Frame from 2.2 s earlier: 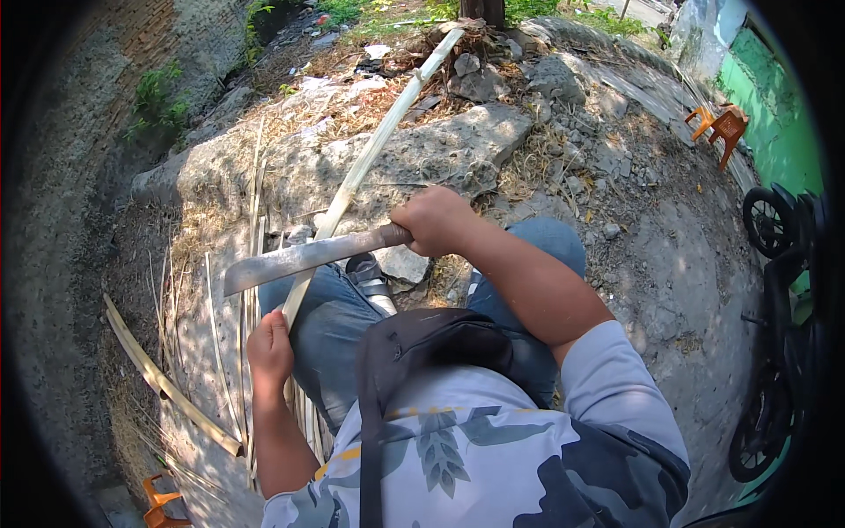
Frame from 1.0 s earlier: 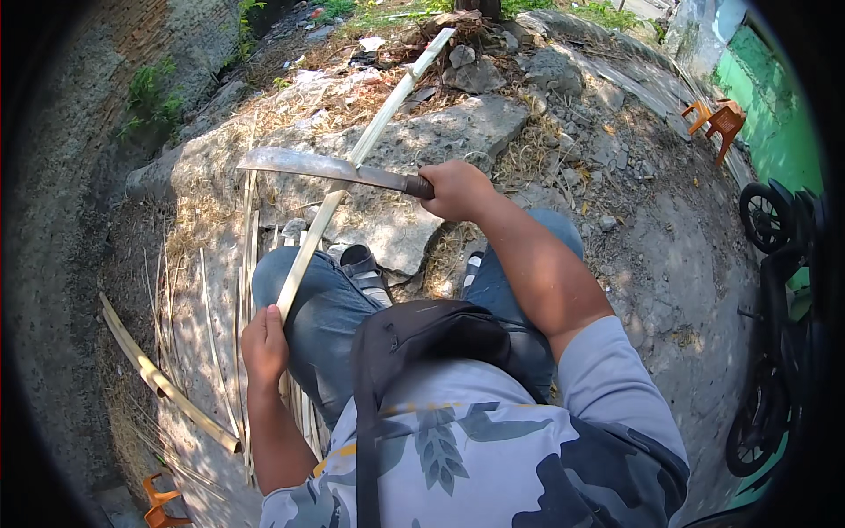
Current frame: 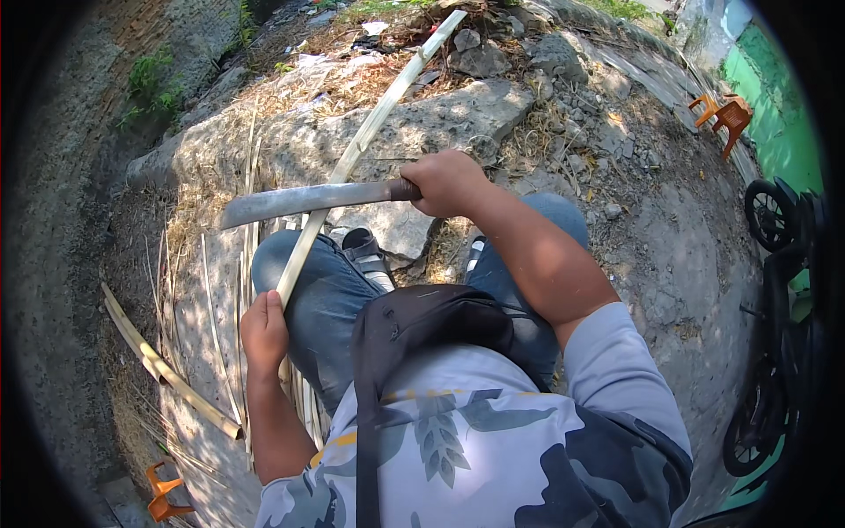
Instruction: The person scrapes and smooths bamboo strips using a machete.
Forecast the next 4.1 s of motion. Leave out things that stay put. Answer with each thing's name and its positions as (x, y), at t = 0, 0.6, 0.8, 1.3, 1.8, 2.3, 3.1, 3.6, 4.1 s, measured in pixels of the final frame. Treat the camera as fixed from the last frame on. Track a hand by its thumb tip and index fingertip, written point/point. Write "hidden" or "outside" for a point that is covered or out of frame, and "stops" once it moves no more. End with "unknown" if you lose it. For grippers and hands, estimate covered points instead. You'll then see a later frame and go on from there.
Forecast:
machete: (323, 197) (330, 152) (316, 234) (347, 139) (364, 110) (326, 226) (332, 194) (409, 58) (377, 89)
long pale bamboo strip: (341, 174) (339, 156) (340, 168) (343, 166) (361, 168) (358, 181) (355, 169) (345, 148) (354, 155)
right hand: (417, 199)/(417, 188) (423, 179)/(427, 168) (406, 209)/(405, 201) (432, 174)/(437, 163) (444, 164)/(445, 155) (421, 205)/(418, 196) (433, 182)/(430, 173) (452, 140)/(460, 132) (450, 149)/(458, 143)

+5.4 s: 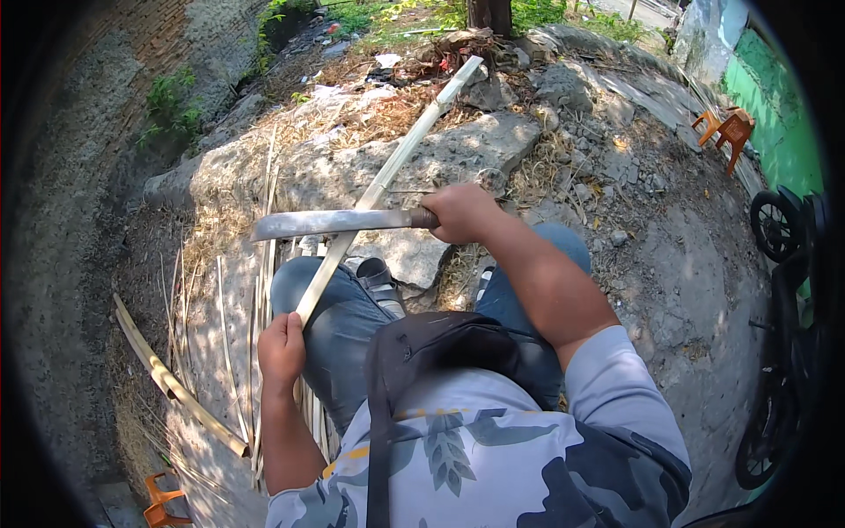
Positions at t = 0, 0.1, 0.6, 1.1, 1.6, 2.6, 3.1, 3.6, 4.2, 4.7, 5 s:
machete: (346, 220) (343, 245) (352, 215) (363, 171) (368, 182) (353, 194) (352, 211) (344, 233) (377, 172) (349, 245) (369, 159)
long pale bamboo strip: (366, 205) (366, 210) (370, 207) (370, 200) (367, 211) (353, 238) (356, 235) (345, 232) (355, 229) (362, 234) (363, 225)
left hand: (292, 313)/(295, 329) (291, 315)/(292, 332) (293, 315)/(293, 333) (293, 313)/(295, 331) (297, 317)/(296, 331) (311, 316)/(305, 330) stops
right hand: (438, 226)/(436, 216) (437, 233)/(430, 224) (442, 224)/(439, 214) (447, 207)/(446, 197) (444, 216)/(447, 206) (434, 220)/(442, 207) (443, 210)/(446, 200) (435, 225)/(433, 214) (447, 206)/(458, 195) (439, 229)/(439, 218) (443, 204)/(451, 193)

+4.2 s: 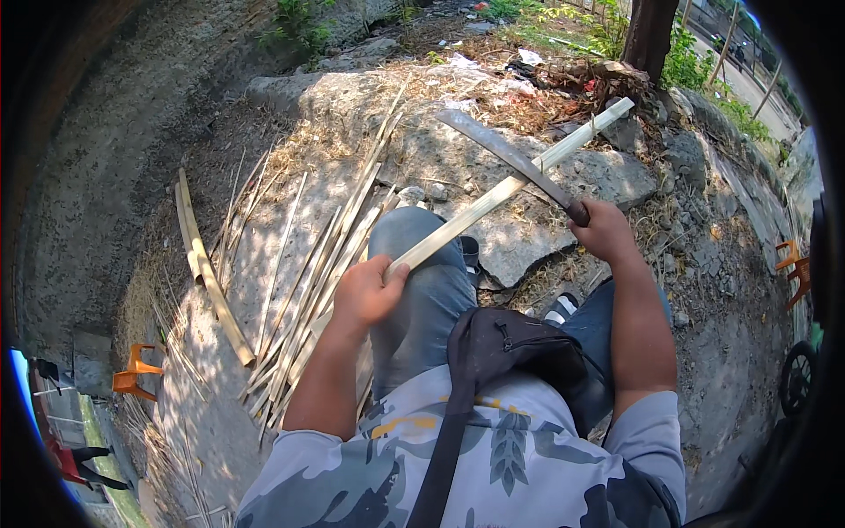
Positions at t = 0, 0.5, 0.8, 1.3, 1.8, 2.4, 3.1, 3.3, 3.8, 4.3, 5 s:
machete: (519, 161) (467, 216) (518, 146) (487, 179) (463, 207) (501, 159) (518, 145) (458, 207) (528, 138) (487, 178) (462, 214)
right hand: (570, 222)/(582, 217) (556, 240)/(560, 230) (568, 218)/(577, 212) (567, 223)/(576, 217) (548, 239)/(552, 230) (564, 222)/(571, 215) (567, 217)/(577, 211) (547, 240)/(550, 228) (579, 214)/(584, 207) (563, 228)/(568, 222) (551, 238)/(554, 229)

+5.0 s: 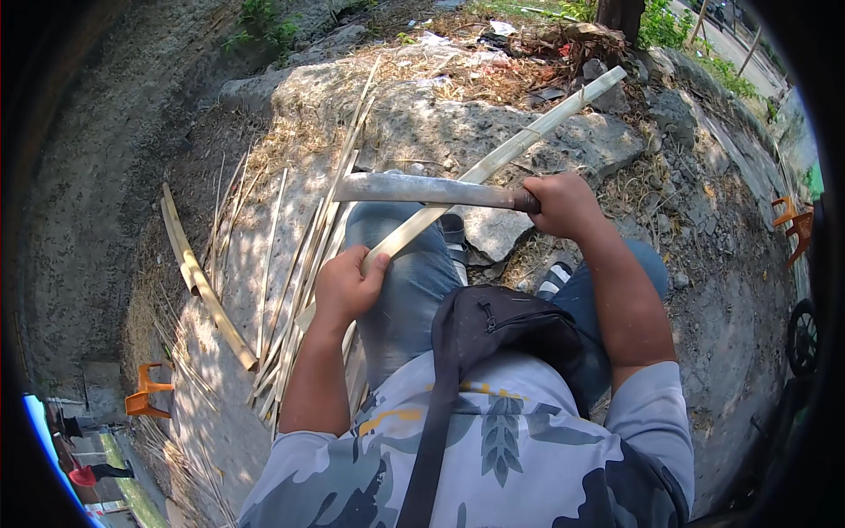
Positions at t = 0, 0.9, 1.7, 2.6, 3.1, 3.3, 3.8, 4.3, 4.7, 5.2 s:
machete: (440, 191) (429, 188) (412, 202) (427, 191) (439, 161) (416, 205) (456, 152) (448, 188) (446, 175) (504, 104)
long pale bamboo strip: (458, 187) (455, 175) (448, 178) (458, 175) (446, 158) (449, 163) (455, 167) (465, 187) (451, 187) (466, 178)
right hand: (535, 207)/(537, 197) (529, 206)/(533, 195) (509, 213)/(512, 203) (523, 213)/(524, 201) (525, 202)/(530, 191) (514, 214)/(513, 203) (538, 200)/(541, 193) (543, 212)/(544, 202) (538, 210)/(539, 197) (559, 177)/(567, 170)

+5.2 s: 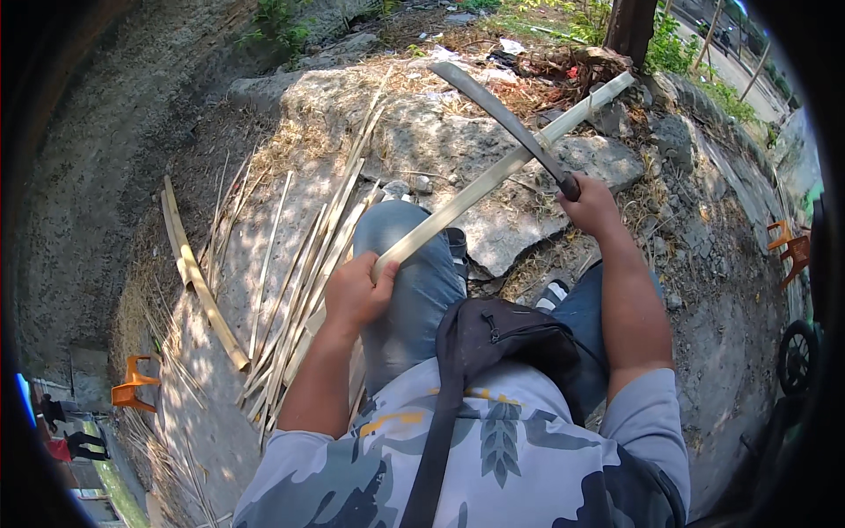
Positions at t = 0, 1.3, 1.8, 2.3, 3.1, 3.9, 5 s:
machete: (511, 123) (455, 179) (443, 183) (475, 136) (425, 234) (464, 172) (414, 199)
long pale bamboo strip: (471, 193) (466, 190) (465, 170) (474, 163) (442, 191) (441, 199) (460, 207)
left hand: (396, 263)/(377, 275) (383, 265)/(368, 274) (376, 261)/(364, 272) (380, 259)/(366, 272) (351, 286)/(338, 299) (327, 303)/(322, 284) (318, 298)/(317, 268)
right hand: (559, 196)/(568, 190) (544, 210)/(548, 200) (533, 220)/(533, 209) (549, 205)/(552, 196) (516, 235)/(513, 225) (544, 214)/(543, 205) (499, 234)/(480, 185)

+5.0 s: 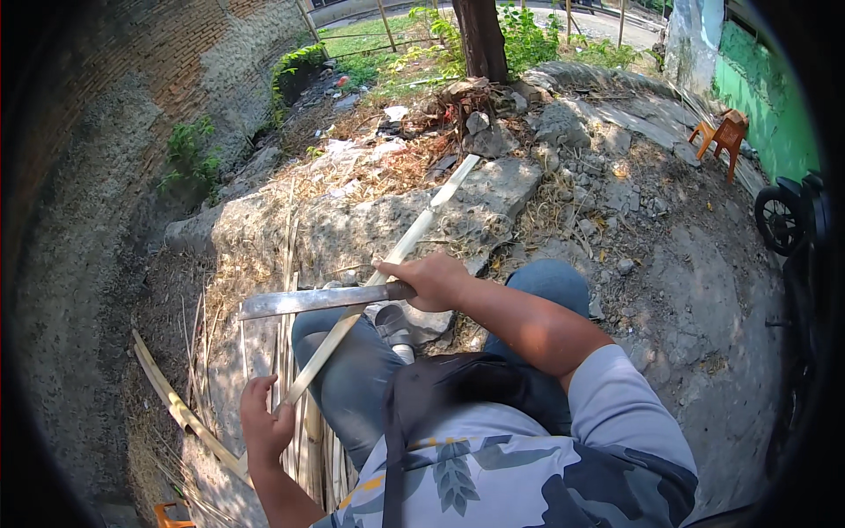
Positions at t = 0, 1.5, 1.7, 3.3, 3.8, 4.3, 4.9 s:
machete: (330, 298) (346, 309) (347, 309) (344, 318) (345, 314) (342, 310) (351, 304)
right hand: (413, 298)/(379, 265) (422, 298)/(389, 274) (420, 296)/(392, 275) (416, 302)/(389, 280) (423, 303)/(387, 281) (419, 296)/(386, 275) (429, 287)/(411, 269)

